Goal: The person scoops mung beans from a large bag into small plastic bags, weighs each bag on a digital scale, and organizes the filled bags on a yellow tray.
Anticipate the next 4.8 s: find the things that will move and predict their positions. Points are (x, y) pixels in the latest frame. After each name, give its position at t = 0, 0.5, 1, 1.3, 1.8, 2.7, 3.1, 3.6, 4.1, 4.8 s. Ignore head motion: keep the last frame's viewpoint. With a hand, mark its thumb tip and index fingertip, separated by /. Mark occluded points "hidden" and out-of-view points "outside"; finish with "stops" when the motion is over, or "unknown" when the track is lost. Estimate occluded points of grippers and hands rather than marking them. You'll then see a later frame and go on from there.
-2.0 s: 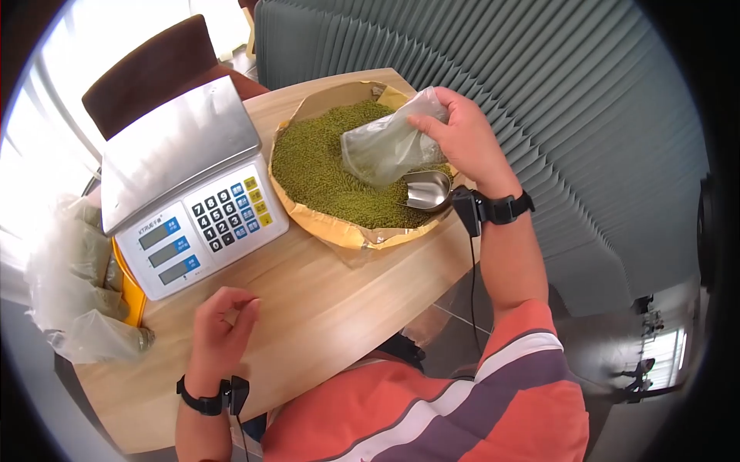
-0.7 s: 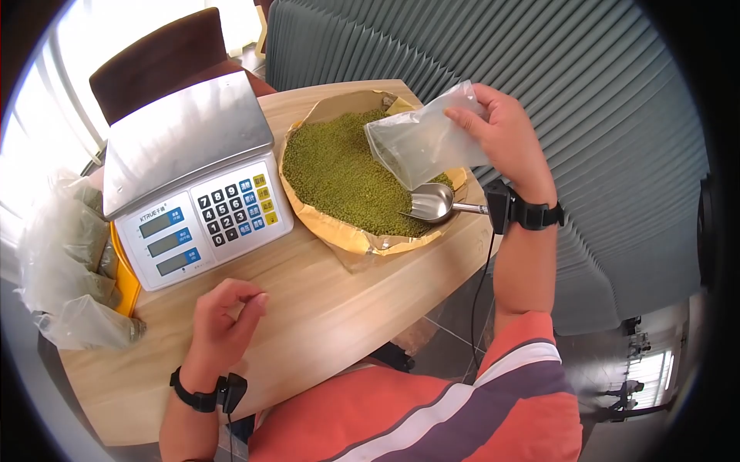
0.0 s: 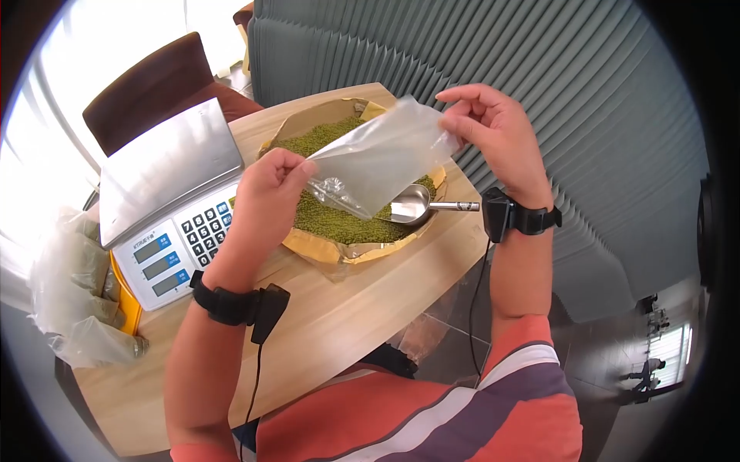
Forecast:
clear plastic zip bag: (377, 157) (362, 148) (365, 176) (355, 163) (357, 167) (354, 116) (317, 192) (163, 398) (214, 347) (240, 326)
left hand: (309, 164)/(308, 173) (308, 169)/(303, 163) (326, 136)/(325, 138) (314, 134)/(318, 142) (315, 139)/(320, 146) (312, 158)/(314, 145) (250, 209)/(253, 209) (134, 392)/(137, 391) (197, 371)/(199, 363) (232, 360)/(208, 318)
right hand: (444, 125)/(435, 102) (434, 123)/(428, 106) (426, 137)/(417, 115) (422, 129)/(415, 119) (418, 126)/(420, 127) (431, 122)/(424, 120) (390, 178)/(388, 144) (302, 274)/(292, 250) (264, 349)/(237, 330) (289, 341)/(256, 308)

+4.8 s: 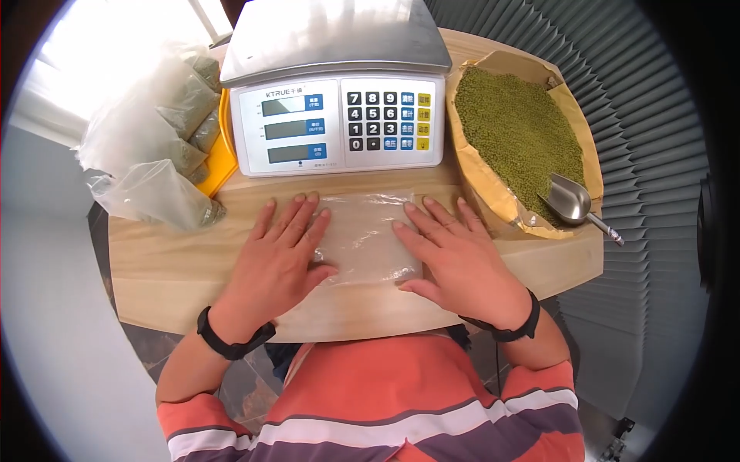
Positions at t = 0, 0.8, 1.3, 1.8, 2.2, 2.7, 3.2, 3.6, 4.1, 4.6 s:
clear plastic zip bag: (158, 194) (158, 194) (170, 211) (412, 162) (582, 145) (581, 141) (589, 137) (583, 133) (587, 132) (583, 138)
left hand: (329, 270)/(326, 213) (139, 197)/(131, 169) (126, 217)/(113, 220) (508, 122)/(447, 46) (364, 171)/(355, 122) (296, 182)/(282, 131) (329, 206)/(328, 159) (336, 216)/(341, 169) (342, 223)/(353, 180) (354, 229)/(369, 194)
right hand: (411, 277)/(397, 226) (402, 276)/(383, 226) (408, 271)/(394, 230) (502, 230)/(435, 154) (630, 178)/(630, 156) (610, 119)/(608, 109) (610, 108)/(608, 105) (605, 113)/(602, 99) (615, 108)/(612, 110) (621, 116)/(620, 121)

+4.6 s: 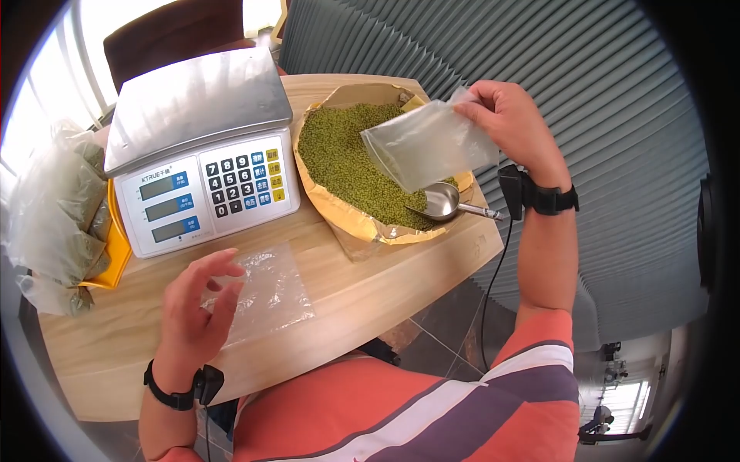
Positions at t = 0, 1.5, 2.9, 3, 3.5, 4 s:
clear plastic zip bag: (428, 142) (418, 109) (249, 294) stops
left hand: (231, 286)/(233, 253) (348, 115)/(348, 129) (221, 340)/(209, 286) (222, 345)/(209, 286) (200, 336)/(185, 313) (203, 323)/(199, 317)
right hand: (461, 108)/(462, 113) (486, 104)/(482, 104) (296, 312)/(276, 263) (297, 314)/(277, 263) (298, 318)/(274, 269) (299, 319)/(277, 276)

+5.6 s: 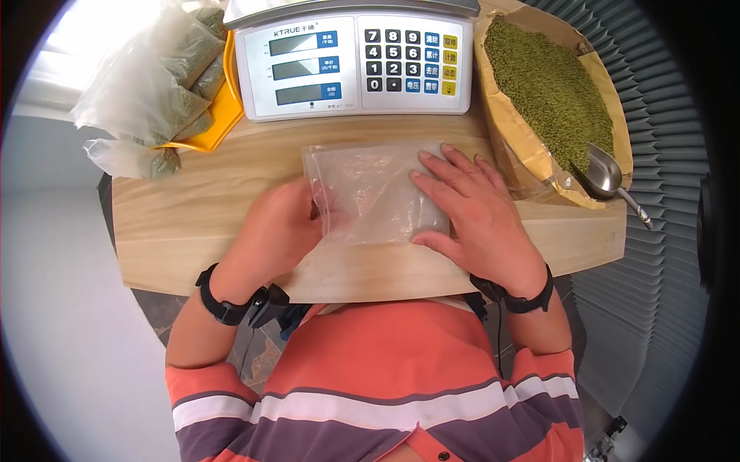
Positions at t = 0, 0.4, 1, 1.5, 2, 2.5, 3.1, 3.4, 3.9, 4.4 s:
clear plastic zip bag: (131, 159) (131, 159) (131, 159) (131, 159) (131, 159) (180, 204) (540, 77) (597, 93) (614, 93) (621, 94)
left hand: (335, 218)/(325, 213) (288, 199)/(286, 194) (556, 97)/(563, 65) (234, 135)/(237, 128) (95, 171)/(89, 164) (100, 216)/(88, 216) unknown
right hand: (427, 235)/(422, 178) (426, 236)/(423, 180) (425, 238)/(421, 172) (433, 226)/(432, 177) (420, 214)/(417, 176) (398, 244)/(392, 162) (641, 146)/(576, 79) (680, 151)/(655, 117) (653, 77)/(648, 73) (648, 69)/(644, 68)

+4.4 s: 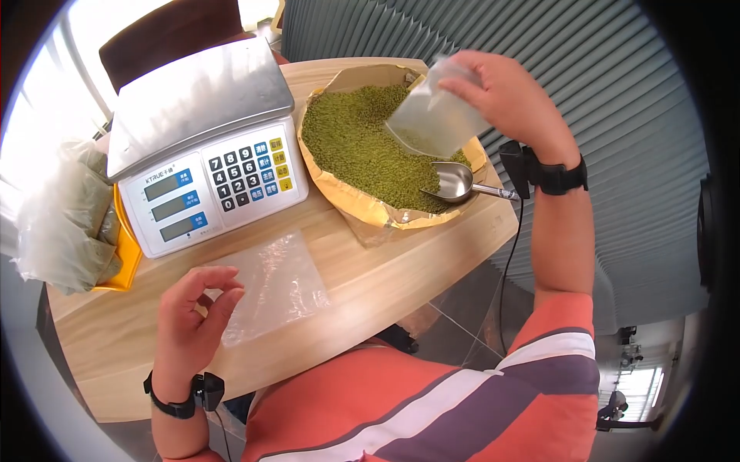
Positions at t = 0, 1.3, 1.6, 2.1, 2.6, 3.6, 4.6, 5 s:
clear plastic zip bag: (437, 111) (429, 118) (417, 116) (413, 107) (396, 78) (400, 86) (403, 109) (405, 99)
left hand: (233, 296)/(233, 275) (342, 124)/(334, 117) (352, 97)/(353, 107) (346, 96)/(350, 106) (316, 87)/(326, 93) (319, 95)/(327, 100) (324, 99)/(333, 104) (331, 99)/(336, 102)
right hand: (449, 77)/(450, 75) (480, 74)/(468, 81) (495, 69)/(471, 72) (503, 62)/(477, 64) (495, 86)/(477, 85) (499, 93)/(491, 83) (482, 96)/(478, 92) (500, 96)/(493, 89)

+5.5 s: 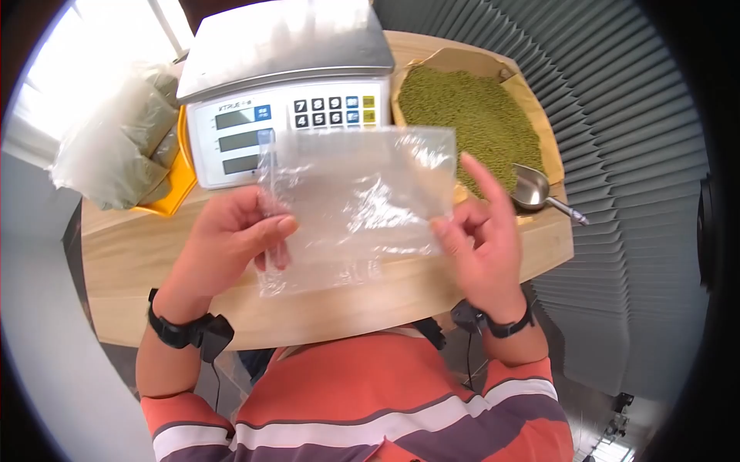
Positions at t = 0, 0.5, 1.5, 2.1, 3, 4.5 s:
clear plastic zip bag: (358, 194) (313, 238) (324, 242) stops
clear plastic zip bag: hidden hidden (102, 169) (167, 134) (532, 135) (549, 128)
left hand: (293, 219)/(286, 229) (266, 274)/(240, 279) (78, 163)/(68, 166) (89, 101)/(64, 129) (330, 152)/(312, 100) (327, 236)/(335, 198)
right hand: (442, 223)/(458, 165) (373, 257)/(368, 224) (379, 261)/(378, 227) (363, 269)/(346, 216) (594, 142)/(581, 125) (582, 89)/(574, 94)

